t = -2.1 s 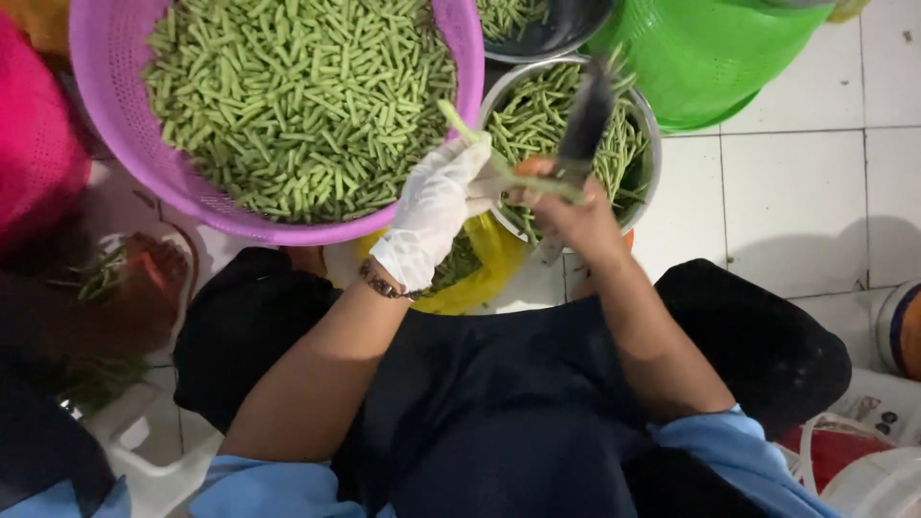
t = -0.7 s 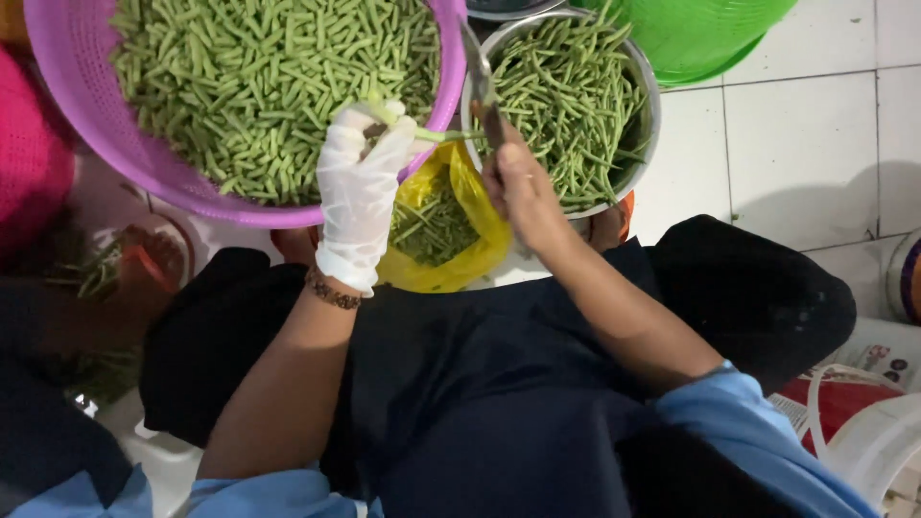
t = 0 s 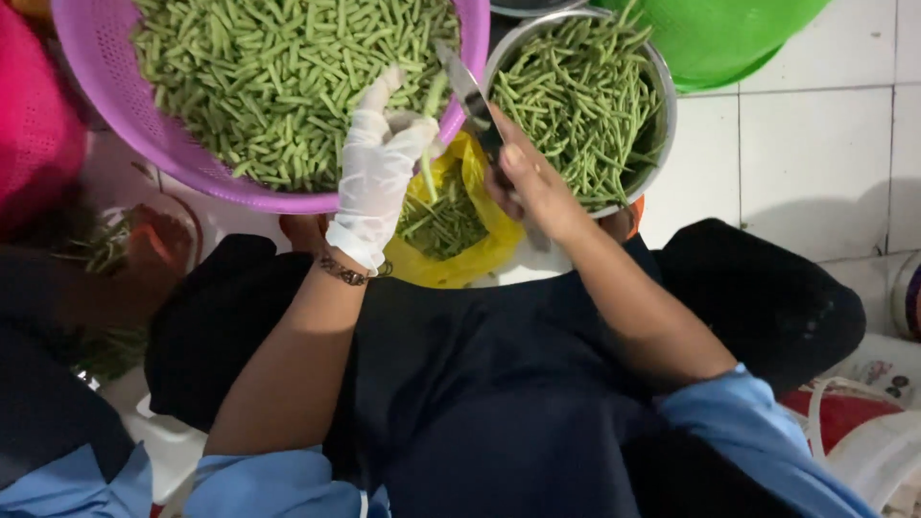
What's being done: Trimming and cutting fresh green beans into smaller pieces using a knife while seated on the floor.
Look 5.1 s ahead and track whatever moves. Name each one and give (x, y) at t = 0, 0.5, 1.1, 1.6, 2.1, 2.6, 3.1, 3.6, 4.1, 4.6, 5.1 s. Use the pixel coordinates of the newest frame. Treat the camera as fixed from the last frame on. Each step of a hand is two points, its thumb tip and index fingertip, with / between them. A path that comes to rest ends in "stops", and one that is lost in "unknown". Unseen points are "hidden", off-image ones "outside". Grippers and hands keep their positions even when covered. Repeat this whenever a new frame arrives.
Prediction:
kitchen knife with cream handle: (485, 129) (464, 113) (405, 30) (377, 67) (516, 107) (632, 142) (571, 143) (529, 161) (543, 107) (483, 158) (447, 113)
long pale green bean: (427, 137) (444, 153) (392, 90) (387, 93) hidden hidden hidden hidden hidden hidden hidden
short green bean piece: hidden hidden hidden hidden hidden hidden (463, 187) (484, 175) (486, 150) (453, 111) (459, 102)
left hand: (422, 130)/(401, 76) (439, 148)/(449, 143) (388, 102)/(393, 94) (387, 103)/(396, 87) (374, 149)/(386, 167) (415, 196)/(407, 202) (464, 198)/(452, 196) (478, 189)/(474, 183) (485, 186)/(490, 177) (454, 134)/(445, 125) (449, 127)/(438, 109)
right hand: (507, 146)/(479, 103) (471, 123)/(479, 37) (411, 12)/outside (392, 73)/(380, 46) (494, 37)/(460, 72) (647, 137)/(589, 145) (591, 145)/(565, 185) (528, 177)/(521, 140) (563, 116)/(527, 137) (499, 171)/(482, 123) (458, 137)/(460, 101)

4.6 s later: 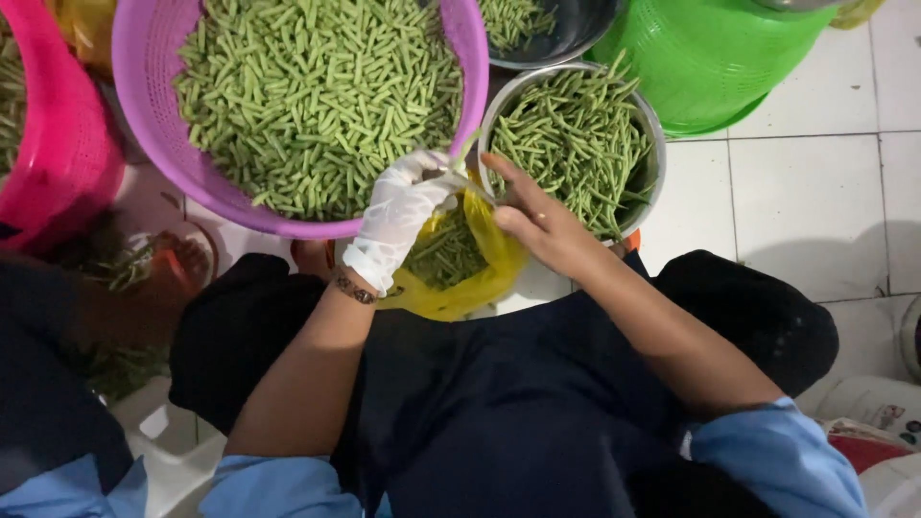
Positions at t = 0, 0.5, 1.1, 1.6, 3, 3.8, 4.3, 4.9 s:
kitchen knife with cream handle: (486, 197) (454, 157) (447, 107) (469, 117) (521, 201) (472, 253) (543, 228) (627, 198)
short green bean piece: (460, 155) (465, 148) (423, 130) (416, 145) hidden hidden hidden hidden
left hand: (461, 175)/(453, 167) (455, 170)/(446, 154) (426, 142)/(429, 136) (427, 152)/(434, 131) (502, 226)/(505, 210) (444, 168)/(434, 121) (462, 159)/(457, 120) (523, 206)/(518, 186)
right hand: (500, 209)/(486, 166) (464, 178)/(467, 147) (470, 107)/(434, 115) (511, 82)/(472, 174) (535, 183)/(520, 225) (479, 271)/(459, 239) (608, 198)/(603, 185) (642, 218)/(644, 220)

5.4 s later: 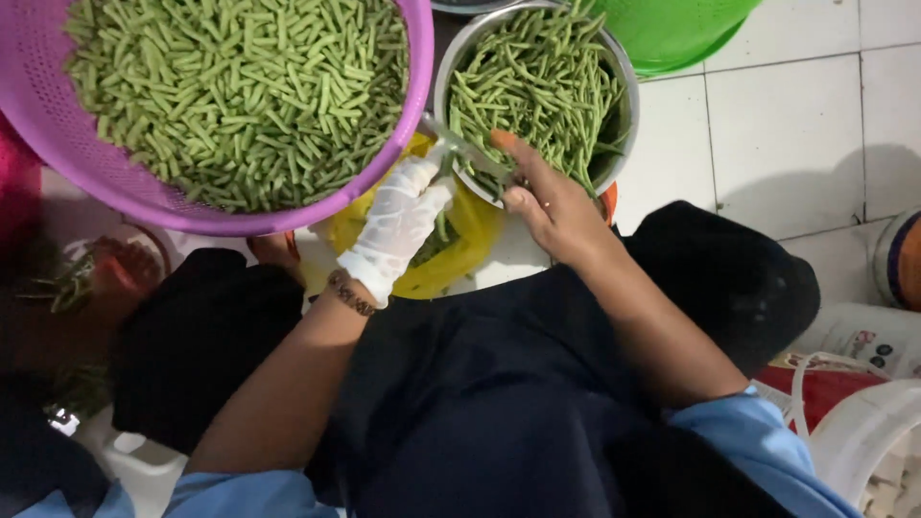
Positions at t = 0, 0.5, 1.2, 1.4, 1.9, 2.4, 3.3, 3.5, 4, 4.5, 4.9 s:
kitchen knife with cream handle: (497, 173) (481, 176) (470, 164) (477, 153) (451, 135) (418, 113) (464, 164) (442, 217) (474, 191) (510, 162) (485, 215)
green bean: (442, 209) (463, 197) (441, 180) (444, 189) (411, 167) (367, 138) hidden hidden hidden hidden hidden
left hand: (447, 172)/(442, 146) (460, 209)/(462, 192) (446, 192)/(442, 182) (461, 195)/(458, 174) (429, 171)/(427, 159) (389, 146)/(369, 133) (423, 182)/(431, 165) (311, 102)/(225, 12) (423, 140)/(404, 94) (459, 144)/(469, 170) (468, 192)/(457, 161)
right hand: (506, 192)/(499, 139) (482, 193)/(484, 161) (499, 168)/(475, 141) (504, 154)/(464, 134) (412, 155)/(410, 133) (440, 123)/(396, 95) (494, 139)/(452, 161) (453, 192)/(437, 183) (539, 145)/(547, 132) (521, 139)/(533, 138) (482, 252)/(482, 192)

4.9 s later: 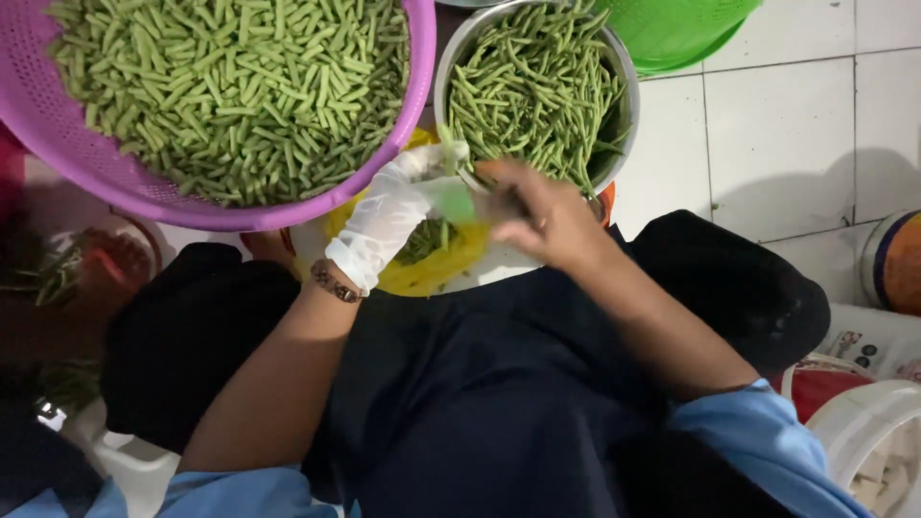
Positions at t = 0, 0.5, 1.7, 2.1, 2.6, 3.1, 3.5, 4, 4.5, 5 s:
kitchen knife with cream handle: (489, 206) (472, 174) (450, 157) (459, 155) (595, 134) (545, 163) (473, 204) (506, 141) (521, 121) (482, 141)
green bean: (448, 158) hidden (394, 156) (382, 149) hidden hidden hidden hidden hidden hidden
long curved green bean: hidden hidden hidden hidden hidden hidden (428, 108) (448, 213) (449, 186) (401, 130)
left hand: (470, 181)/(458, 149) (452, 189)/(455, 174) (424, 149)/(405, 136) (430, 151)/(410, 129) (340, 117)/(278, 46) (452, 156)/(466, 132) (427, 135)/(430, 120) (462, 185)/(468, 185) (447, 191)/(462, 177) (419, 154)/(426, 135)
right hand: (486, 245)/(486, 182) (461, 197)/(467, 136) (467, 146)/(426, 121) (490, 125)/(440, 169) (572, 137)/(571, 132) (561, 129)/(560, 124) (474, 219)/(465, 177) (500, 166)/(505, 102) (542, 90)/(488, 121) (507, 130)/(468, 167)

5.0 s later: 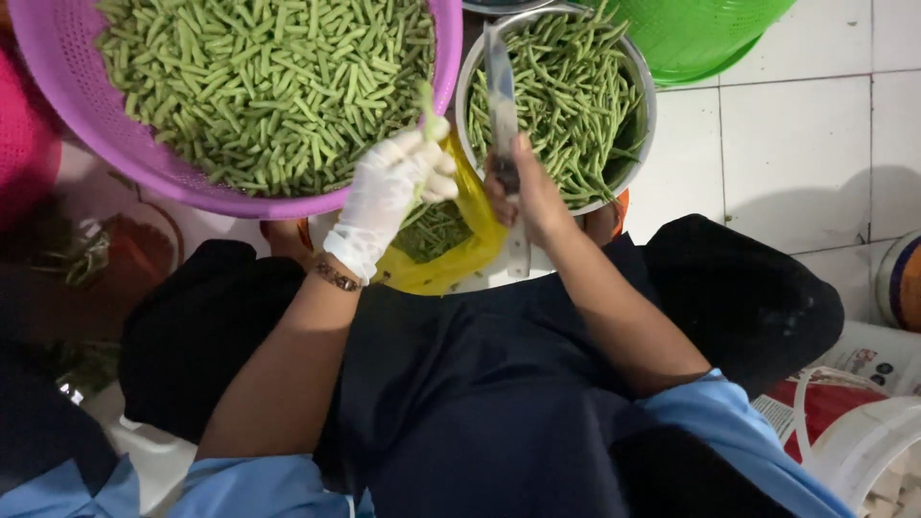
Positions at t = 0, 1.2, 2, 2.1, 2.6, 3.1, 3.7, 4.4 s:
kitchen knife with cream handle: (505, 144) (423, 49) (421, 137) (419, 135) (450, 89) (454, 105) (616, 139) (638, 126)
long curved green bean: (429, 129) (415, 152) (398, 137) (395, 136) (384, 126) (421, 132) hidden hidden
left hand: (445, 153)/(452, 135) (413, 143)/(414, 117) (410, 150)/(416, 141) (408, 160)/(422, 146) (371, 109)/(368, 84) (430, 127)/(412, 113) (376, 109)/(326, 36) (477, 152)/(480, 127)
right hand: (531, 134)/(490, 169) (419, 25)/(410, 3) (427, 145)/(407, 81) (416, 149)/(406, 98) (455, 80)/(420, 31) (479, 108)/(432, 110) (599, 140)/(589, 146) (614, 162)/(610, 146)

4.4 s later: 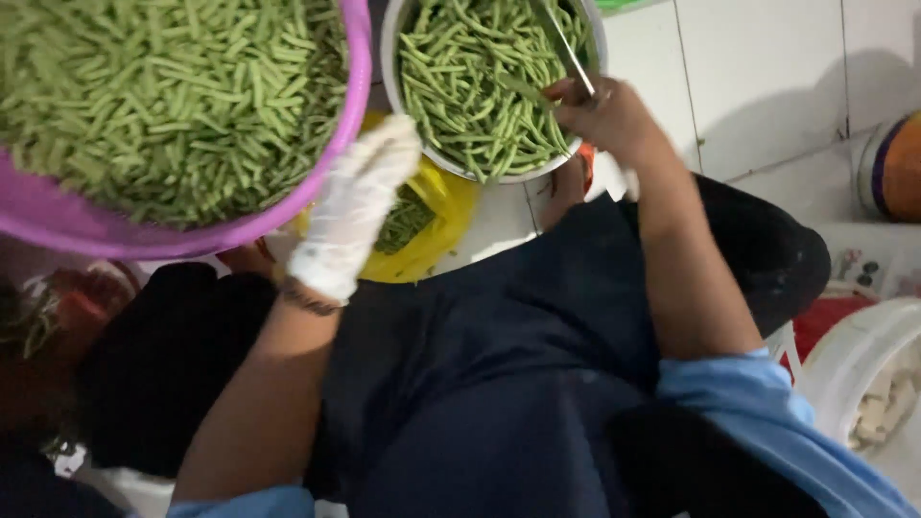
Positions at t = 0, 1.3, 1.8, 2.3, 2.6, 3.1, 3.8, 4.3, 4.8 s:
kitchen knife with cream handle: (584, 83) (435, 172) (387, 156) (398, 143) (410, 131) (417, 109) (338, 80) (289, 61) (580, 101)
green bean: (530, 94) (355, 179) (330, 159) (338, 166) (334, 157) (356, 160) (332, 147) (217, 130) hidden
left hand: (399, 155)/(399, 123) (343, 163)/(323, 148) (346, 157)/(318, 136) (345, 178)/(322, 164) (328, 174)/(300, 157) (327, 168)/(303, 153) (318, 164)/(305, 157) (247, 135)/(218, 133) (262, 121)/(189, 52)
right hand: (564, 128)/(558, 110) (440, 156)/(420, 224) (418, 176)/(376, 136) (410, 170)/(420, 70) (446, 162)/(425, 75) (420, 140)/(399, 66) (348, 175)/(321, 109) (313, 47)/(279, 46) (565, 121)/(565, 112)

